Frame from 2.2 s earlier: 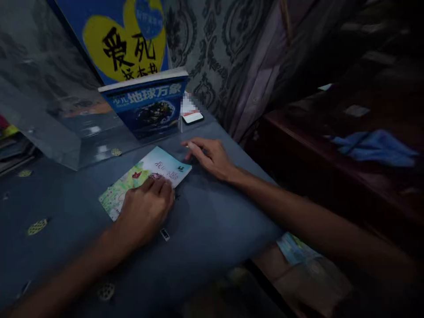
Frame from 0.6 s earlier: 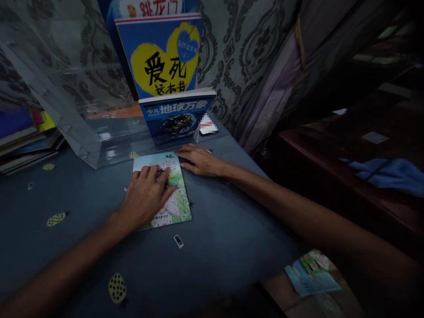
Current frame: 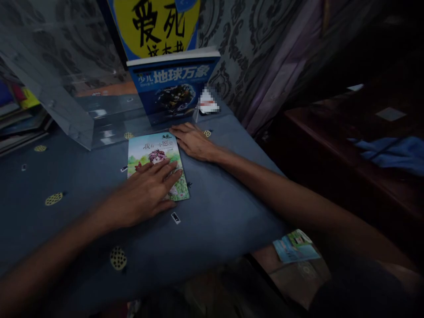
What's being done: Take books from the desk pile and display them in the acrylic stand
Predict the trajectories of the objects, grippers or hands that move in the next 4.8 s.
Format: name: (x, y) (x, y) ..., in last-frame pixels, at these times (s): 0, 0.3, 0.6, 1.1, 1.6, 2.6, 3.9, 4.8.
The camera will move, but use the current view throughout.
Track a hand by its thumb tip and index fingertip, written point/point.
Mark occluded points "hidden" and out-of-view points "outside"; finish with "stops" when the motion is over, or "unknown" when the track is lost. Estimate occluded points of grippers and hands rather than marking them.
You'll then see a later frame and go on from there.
light blue book with illustrated girl: (157, 167) (157, 163) (157, 161) (157, 160) (158, 167) (157, 169) (181, 164) (160, 22)
left hand: (174, 201)/(182, 173) (179, 191)/(182, 173) (181, 187)/(181, 177) (181, 185)/(178, 180) (149, 150)/(150, 140) (146, 155)/(146, 141) (153, 140)/(158, 142) outside/(122, 33)
right hand: (177, 140)/(166, 131) (182, 149)/(167, 145) (185, 156)/(171, 158) (180, 160)/(169, 159) (164, 159)/(157, 149) (162, 173)/(160, 153) (198, 137)/(193, 122) (191, 12)/outside

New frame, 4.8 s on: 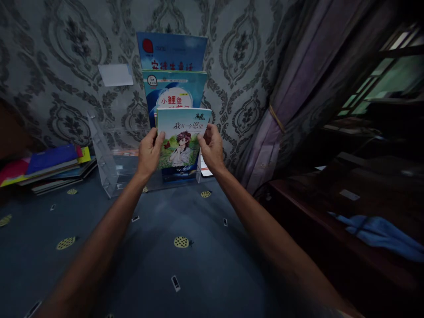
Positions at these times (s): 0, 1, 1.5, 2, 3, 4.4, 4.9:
light blue book with illustrated girl: (182, 139) (179, 162) stops
left hand: (164, 131)/(162, 142) (164, 154)/(160, 155) (164, 155)/(160, 155) (163, 154)/(159, 156) (166, 154)/(159, 151) (119, 184)/(121, 171) (58, 164)/(50, 160)
right hand: (197, 135)/(199, 126) (199, 149)/(196, 146) (201, 149)/(197, 149) (202, 149)/(196, 149) (197, 147)/(194, 141) (194, 159)/(195, 158) (197, 186)/(199, 175)

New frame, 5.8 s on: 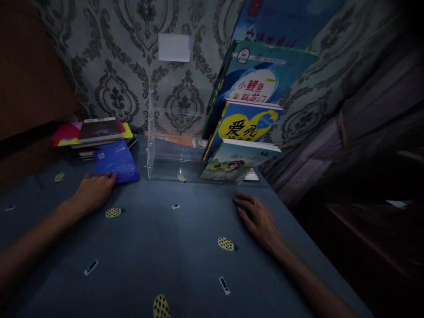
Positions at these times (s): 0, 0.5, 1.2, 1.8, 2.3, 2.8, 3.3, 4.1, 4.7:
dark blue booklet with white text: (116, 163) (121, 192) (125, 214) (130, 235) (194, 233) (216, 228) (217, 227) (219, 230) (220, 225)
left hand: (108, 180)/(115, 175) (121, 176)/(116, 163) unknown
right hand: (238, 208)/(232, 202) (237, 208)/(231, 202) (237, 210)/(230, 203) (236, 210)/(228, 202) (236, 212)/(225, 204) (221, 212)/(211, 194) (218, 203)/(217, 189) (220, 201)/(216, 187) (224, 196)/(216, 187)

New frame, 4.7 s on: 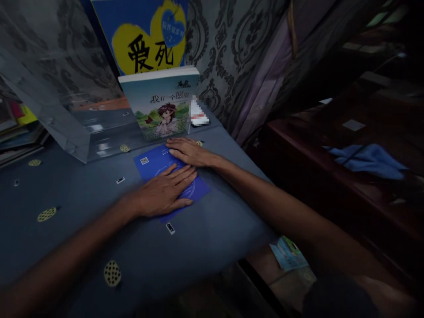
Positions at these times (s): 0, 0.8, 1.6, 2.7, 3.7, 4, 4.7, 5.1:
dark blue booklet with white text: (170, 179) (172, 181) (169, 184) (180, 183) stops
left hand: (192, 203)/(197, 177) (157, 176)/(154, 155) (150, 156)/(143, 152) (181, 185)/(183, 164) (168, 176)/(163, 153) (168, 175)/(162, 152) (219, 224)/(221, 186) (199, 196)/(215, 184)
right hand: (169, 151)/(164, 145) (167, 160)/(164, 146) (155, 224)/(147, 193) (192, 176)/(190, 165) (192, 177)/(193, 164) (181, 160)/(170, 152) (176, 153)/(168, 150) (179, 150)/(170, 149)

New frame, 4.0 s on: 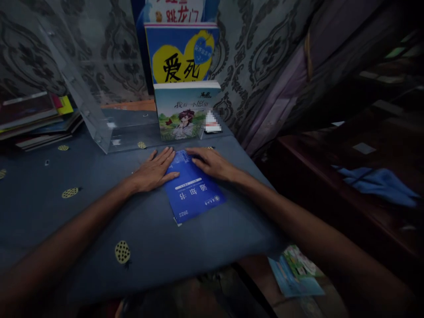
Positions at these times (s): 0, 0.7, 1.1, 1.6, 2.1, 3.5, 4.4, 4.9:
dark blue booklet with white text: (188, 184) (189, 182) (190, 184) (189, 201) (200, 204) (199, 87) (185, 113) (184, 114)
left hand: (180, 173)/(177, 152) (225, 223)/(229, 190) (208, 195)/(224, 187) (196, 176)/(181, 171) (181, 176)/(176, 176) (157, 102)/(159, 106) (161, 118)/(160, 121) (161, 116)/(157, 120)
right hand: (194, 160)/(184, 152) (190, 154)/(182, 151) (193, 151)/(185, 150) (214, 128)/(202, 136) (188, 201)/(185, 177) (216, 111)/(213, 117) (208, 117)/(202, 114) (205, 118)/(198, 118)

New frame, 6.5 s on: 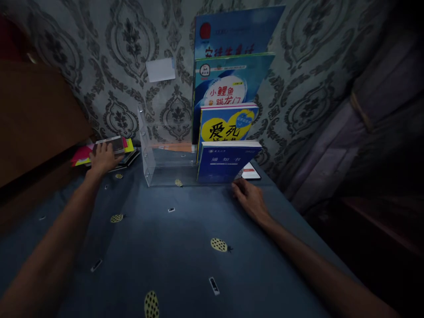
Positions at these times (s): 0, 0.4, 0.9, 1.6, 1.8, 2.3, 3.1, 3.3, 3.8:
dark brown book with blue figures: (109, 148) (108, 148) (106, 151) (108, 163) (115, 185) (116, 201) (130, 239) (148, 243) (208, 235)
left hand: (123, 151)/(112, 145) (111, 157)/(106, 151) (104, 162)/(102, 160) (104, 180)/(109, 167) (111, 205)/(114, 189) (118, 184)/(117, 177) (136, 214)/(141, 197) (154, 216)/(157, 198) (207, 210)/(201, 194)

